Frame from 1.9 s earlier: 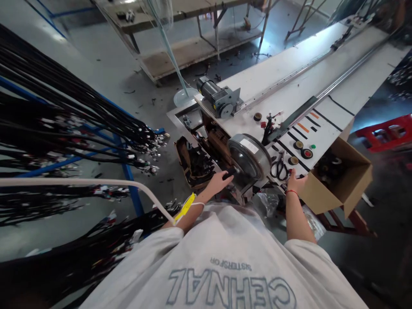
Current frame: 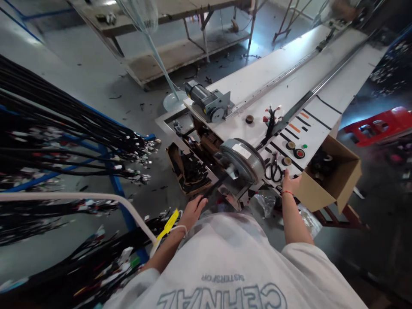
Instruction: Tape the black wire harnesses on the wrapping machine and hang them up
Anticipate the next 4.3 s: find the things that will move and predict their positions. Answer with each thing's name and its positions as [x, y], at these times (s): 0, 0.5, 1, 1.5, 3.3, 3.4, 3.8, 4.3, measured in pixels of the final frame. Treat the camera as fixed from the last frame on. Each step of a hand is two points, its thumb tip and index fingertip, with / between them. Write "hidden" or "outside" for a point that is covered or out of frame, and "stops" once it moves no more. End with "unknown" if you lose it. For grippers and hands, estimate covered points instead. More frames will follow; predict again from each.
black scissors: [274, 168] [274, 168] [274, 168] [274, 168] [270, 167] [269, 169] [240, 196] [271, 191]
left hand: [206, 200]/[207, 203] [222, 185]/[220, 190] [211, 204]/[205, 203] [210, 196]/[206, 202] [237, 176]/[233, 175] [233, 174]/[228, 171] [223, 162]/[218, 152] unknown
right hand: [286, 169]/[299, 174] [287, 170]/[300, 175] [286, 169]/[300, 174] [286, 170]/[300, 175] [266, 170]/[266, 169] [270, 179]/[273, 174] [246, 183]/[235, 204] [269, 187]/[268, 201]

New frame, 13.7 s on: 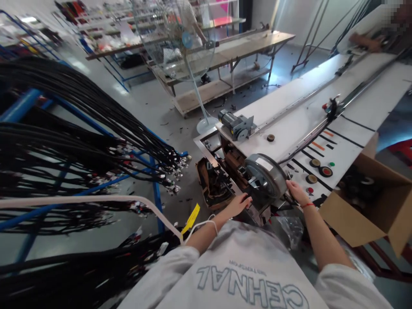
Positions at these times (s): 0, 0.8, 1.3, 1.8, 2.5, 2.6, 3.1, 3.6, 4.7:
left hand: [252, 196]/[250, 202] [248, 190]/[246, 195] [248, 194]/[245, 193] [239, 206]/[236, 212] [238, 207]/[237, 210] [238, 207]/[237, 209] [245, 200]/[242, 204] [224, 216]/[220, 220] [242, 198]/[238, 206]
right hand: [278, 173]/[283, 185] [253, 181]/[255, 192] [246, 176]/[247, 186] [309, 185]/[325, 195] stops

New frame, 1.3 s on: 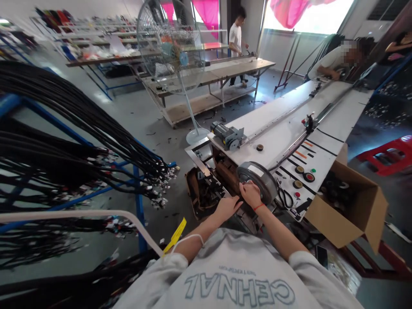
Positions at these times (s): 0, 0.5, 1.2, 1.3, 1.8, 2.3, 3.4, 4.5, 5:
left hand: [241, 201]/[238, 201] [233, 215]/[230, 221] [232, 215]/[230, 219] [232, 215]/[230, 218] [239, 208]/[236, 213] [217, 227]/[213, 232] [236, 206]/[232, 214] unknown
right hand: [239, 183]/[241, 193] [296, 190]/[310, 198] stops

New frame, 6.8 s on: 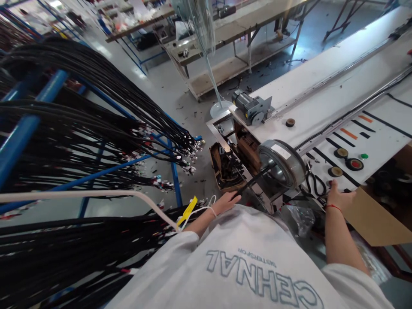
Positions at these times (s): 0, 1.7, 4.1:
black wire harness: [317, 135] [318, 134] [328, 133]
black scissors: [313, 180] [313, 180] [310, 173]
left hand: [239, 193]/[238, 200] [248, 188]/[247, 185] [273, 176]/[265, 178]
right hand: [331, 181]/[348, 188] [332, 182]/[348, 188] [304, 174]/[301, 174]

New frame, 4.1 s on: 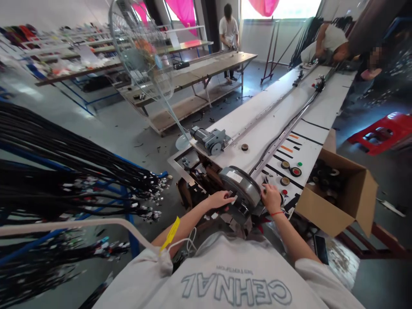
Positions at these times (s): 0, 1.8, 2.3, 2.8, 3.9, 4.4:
black wire harness: [267, 152] [260, 153] [260, 157] [256, 162] [226, 217] [208, 247]
left hand: [236, 198]/[230, 202] [216, 198]/[223, 189] [201, 220]/[205, 206] [234, 190]/[229, 201] [231, 228]/[223, 233] [229, 231]/[225, 252]
right hand: [262, 188]/[261, 189] [226, 206]/[227, 204] [223, 187]/[230, 197] [199, 265]/[202, 256] [265, 135]/[270, 139] unknown

